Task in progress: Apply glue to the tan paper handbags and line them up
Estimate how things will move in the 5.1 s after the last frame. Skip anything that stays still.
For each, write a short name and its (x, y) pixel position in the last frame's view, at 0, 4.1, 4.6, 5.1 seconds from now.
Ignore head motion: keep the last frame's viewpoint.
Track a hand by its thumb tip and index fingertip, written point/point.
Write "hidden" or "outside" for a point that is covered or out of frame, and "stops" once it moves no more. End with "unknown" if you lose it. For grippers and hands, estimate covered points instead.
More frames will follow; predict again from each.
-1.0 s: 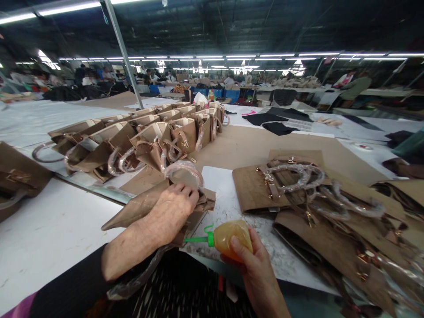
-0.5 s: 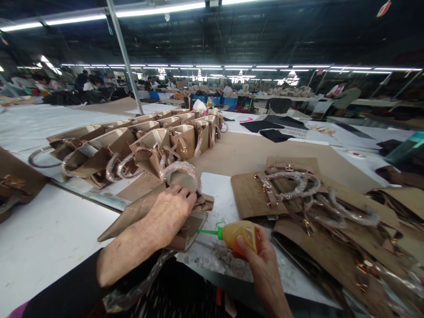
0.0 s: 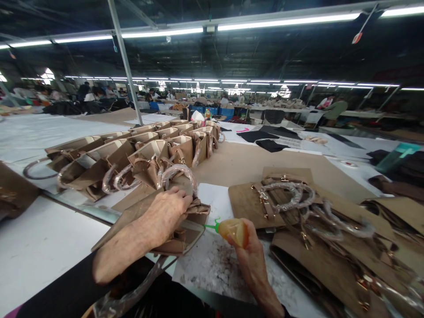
glue bottle with green nozzle: (233, 232) hidden (416, 272) (381, 257)
tan handbag with wrapped handles: (258, 206) (258, 206) (268, 204) (266, 195)
left hand: (184, 210)/(185, 210) (198, 210)/(200, 206) (265, 231)/(257, 197) (238, 189)/(239, 190)

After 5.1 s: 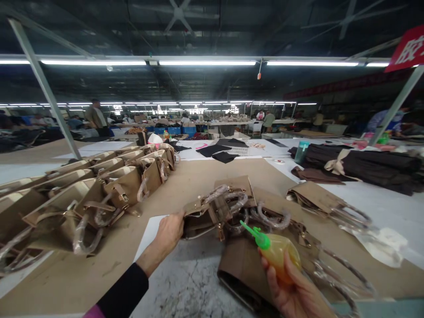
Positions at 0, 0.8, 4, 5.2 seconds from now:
glue bottle with green nozzle: (279, 254) (256, 243) (205, 197) (173, 229)
tan handbag with wrapped handles: (205, 216) (181, 262) (175, 260) hidden
left hand: (179, 218)/(184, 218) (119, 261)/(132, 253) (179, 286)/(180, 290) unknown
right hand: (277, 262)/(275, 250) (250, 252)/(249, 236) (211, 192)/(209, 194) (182, 224)/(179, 218)

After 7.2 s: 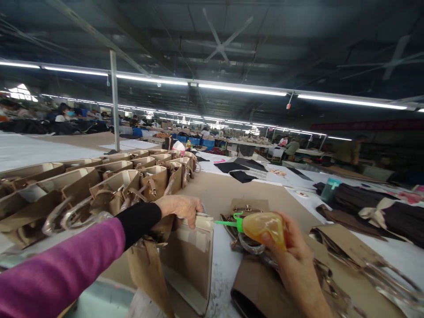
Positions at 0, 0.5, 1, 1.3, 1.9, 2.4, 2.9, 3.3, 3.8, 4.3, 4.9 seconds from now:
glue bottle with green nozzle: (262, 228) (257, 224) (258, 224) (257, 226) (256, 228) (255, 235) (252, 261) (251, 281) (255, 263) (243, 249) (233, 231)
tan handbag with wrapped handles: (176, 261) (179, 256) (179, 259) (180, 260) (180, 263) (180, 263) (179, 264) (180, 264) (177, 252) (172, 250) (166, 248)
left hand: (192, 229)/(196, 226) (199, 234)/(196, 226) (199, 232)/(196, 227) (199, 233)/(196, 229) (200, 232)/(197, 229) (193, 230)/(198, 229) (194, 229)/(198, 229) (194, 230)/(198, 229) (194, 222)/(196, 220) unknown
right hand: (262, 230)/(270, 214) (256, 229)/(265, 211) (259, 229)/(267, 213) (259, 230)/(267, 215) (259, 231)/(264, 216) (256, 238)/(262, 222) (252, 265)/(254, 244) (251, 287)/(251, 263) (257, 268)/(263, 248) (244, 250)/(249, 236) (233, 232)/(240, 220)

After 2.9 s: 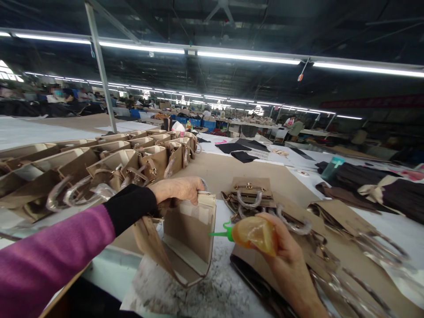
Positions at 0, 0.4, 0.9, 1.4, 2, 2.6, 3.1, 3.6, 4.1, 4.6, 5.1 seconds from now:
glue bottle with green nozzle: (252, 234) (251, 251) (256, 235) (244, 223) (234, 206) (230, 213) (227, 218) (225, 226) (222, 233) (222, 245) (224, 257)
tan handbag with wrapped handles: (180, 236) (181, 236) (178, 225) (173, 224) (167, 222) (170, 219) (168, 219) (166, 226) (155, 248) (142, 277) (136, 291)
left hand: (194, 205)/(199, 205) (194, 206)/(198, 205) (194, 198)/(196, 196) unknown
right hand: (253, 238)/(256, 219) (251, 256)/(251, 236) (257, 240)/(264, 222) (245, 224)/(251, 211) (234, 207)/(241, 197) (229, 214)/(235, 204) (226, 219)/(232, 209) (224, 230)/(227, 218) (219, 238)/(222, 223) (218, 248)/(223, 233) (222, 257)/(229, 244)

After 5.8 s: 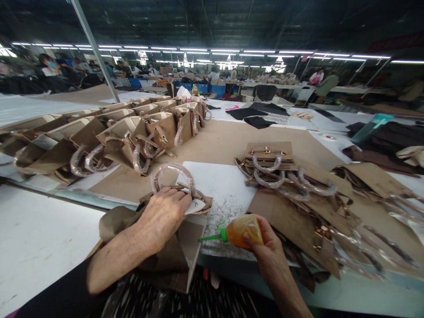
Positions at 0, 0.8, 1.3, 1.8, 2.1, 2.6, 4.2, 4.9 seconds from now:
glue bottle with green nozzle: (244, 231) (243, 264) (248, 266) (249, 270) (246, 266) (246, 254) (371, 216) (361, 215)
tan handbag with wrapped handles: (159, 240) (161, 240) (161, 239) (161, 240) (162, 239) (161, 235) (187, 186) (190, 187)
left hand: (183, 209)/(185, 209) (184, 210)/(184, 212) (183, 210)/(184, 211) (184, 210)/(185, 210) (184, 210)/(184, 210) (185, 201)/(185, 203) (211, 211)/(219, 213) (214, 177)/(212, 173)
right hand: (244, 232)/(247, 219) (246, 265)/(245, 246) (252, 262)/(251, 247) (250, 265)/(247, 251) (249, 260)/(247, 247) (247, 256)/(253, 238) (367, 213)/(360, 199) (367, 223)/(357, 204)

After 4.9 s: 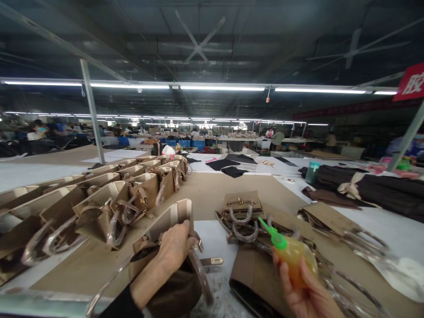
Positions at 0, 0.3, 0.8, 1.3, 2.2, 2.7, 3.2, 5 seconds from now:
glue bottle with green nozzle: (295, 259) (276, 242) (215, 197) (204, 197) (203, 199) hidden hidden (226, 242)
tan handbag with wrapped handles: (167, 256) (181, 253) (175, 251) (184, 252) (179, 253) (162, 228) hidden outside
left hand: (191, 240)/(189, 236) (165, 260)/(166, 264) (163, 231)/(156, 243) (170, 231)/(160, 219) (166, 221)/(171, 217) (164, 216)/(164, 212) unknown
right hand: (295, 266)/(295, 249) (273, 241)/(270, 231) (217, 197)/(213, 191) (205, 194)/(204, 193) (208, 198)/(206, 193) (137, 208)/(135, 204) unknown

